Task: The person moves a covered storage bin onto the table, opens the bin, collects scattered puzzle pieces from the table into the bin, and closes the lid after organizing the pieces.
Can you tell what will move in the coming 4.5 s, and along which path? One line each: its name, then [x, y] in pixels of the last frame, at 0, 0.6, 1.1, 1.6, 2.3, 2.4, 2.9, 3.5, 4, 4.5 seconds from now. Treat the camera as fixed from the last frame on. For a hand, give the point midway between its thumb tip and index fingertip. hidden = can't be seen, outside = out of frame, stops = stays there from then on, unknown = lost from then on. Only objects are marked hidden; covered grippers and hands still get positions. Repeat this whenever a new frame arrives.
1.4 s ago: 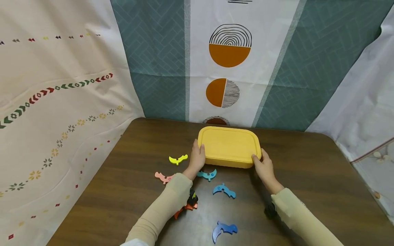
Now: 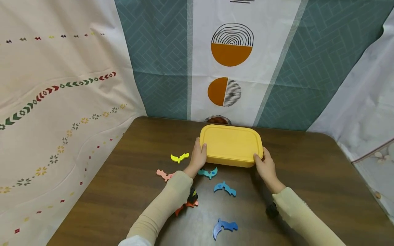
yellow plastic bin lid: [231, 143] [232, 141] [233, 141] [234, 142] [235, 145] [236, 146] [239, 148] [243, 149] [246, 150] [250, 152]
right hand: [259, 150] [261, 148] [262, 148] [262, 149] [265, 152] [266, 153] [269, 155] [274, 157] [278, 158] [283, 159]

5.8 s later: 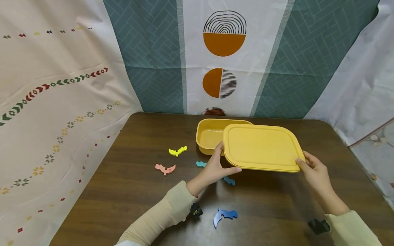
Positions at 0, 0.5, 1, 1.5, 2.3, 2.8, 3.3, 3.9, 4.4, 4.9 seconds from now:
yellow plastic bin lid: [263, 148] [270, 151] [276, 157] [282, 164] [288, 172] [289, 176] [290, 180] [290, 185] stops
left hand: [231, 152] [235, 155] [241, 162] [245, 169] [254, 176] [255, 181] [255, 185] [255, 188] [256, 190] [257, 193]
right hand: [299, 154] [307, 160] [315, 166] [320, 172] [325, 181] [326, 186] [327, 189] [329, 194] stops

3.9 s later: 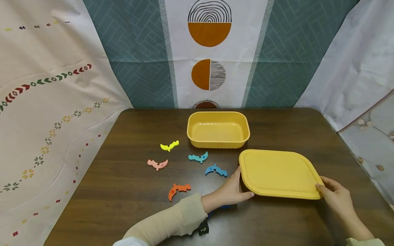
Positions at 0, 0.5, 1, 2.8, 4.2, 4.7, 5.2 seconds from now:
left hand: [246, 179] [247, 180] [248, 184] [247, 185] [240, 180] [235, 175] [228, 168]
right hand: [318, 181] [318, 183] [318, 184] [318, 182] [308, 172] [298, 169] [288, 164]

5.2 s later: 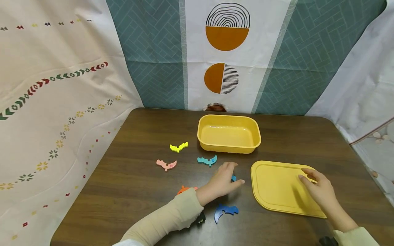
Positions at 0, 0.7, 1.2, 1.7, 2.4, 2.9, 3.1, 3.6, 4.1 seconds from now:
left hand: [239, 173] [228, 168] [221, 168] [212, 170] [201, 176] [196, 181] [195, 183] [192, 189] [189, 193]
right hand: [300, 173] [288, 164] [280, 160] [273, 154] [265, 146] [261, 143] [259, 143] [258, 141] [255, 140]

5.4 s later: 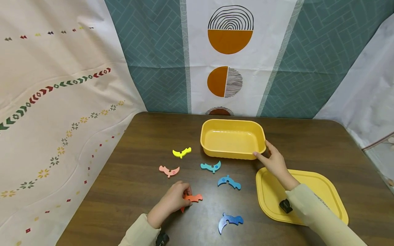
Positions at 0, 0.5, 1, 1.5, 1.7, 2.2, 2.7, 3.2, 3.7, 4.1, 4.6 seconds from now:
orange knife-shaped puzzle piece: [190, 199] [190, 199] [191, 197] [192, 193] [192, 189] [196, 181] [202, 174] [204, 164] [209, 159] [211, 155] [214, 147]
left hand: [189, 203] [189, 203] [188, 200] [190, 195] [190, 192] [195, 184] [200, 177] [202, 168] [208, 162] [210, 158] [212, 151]

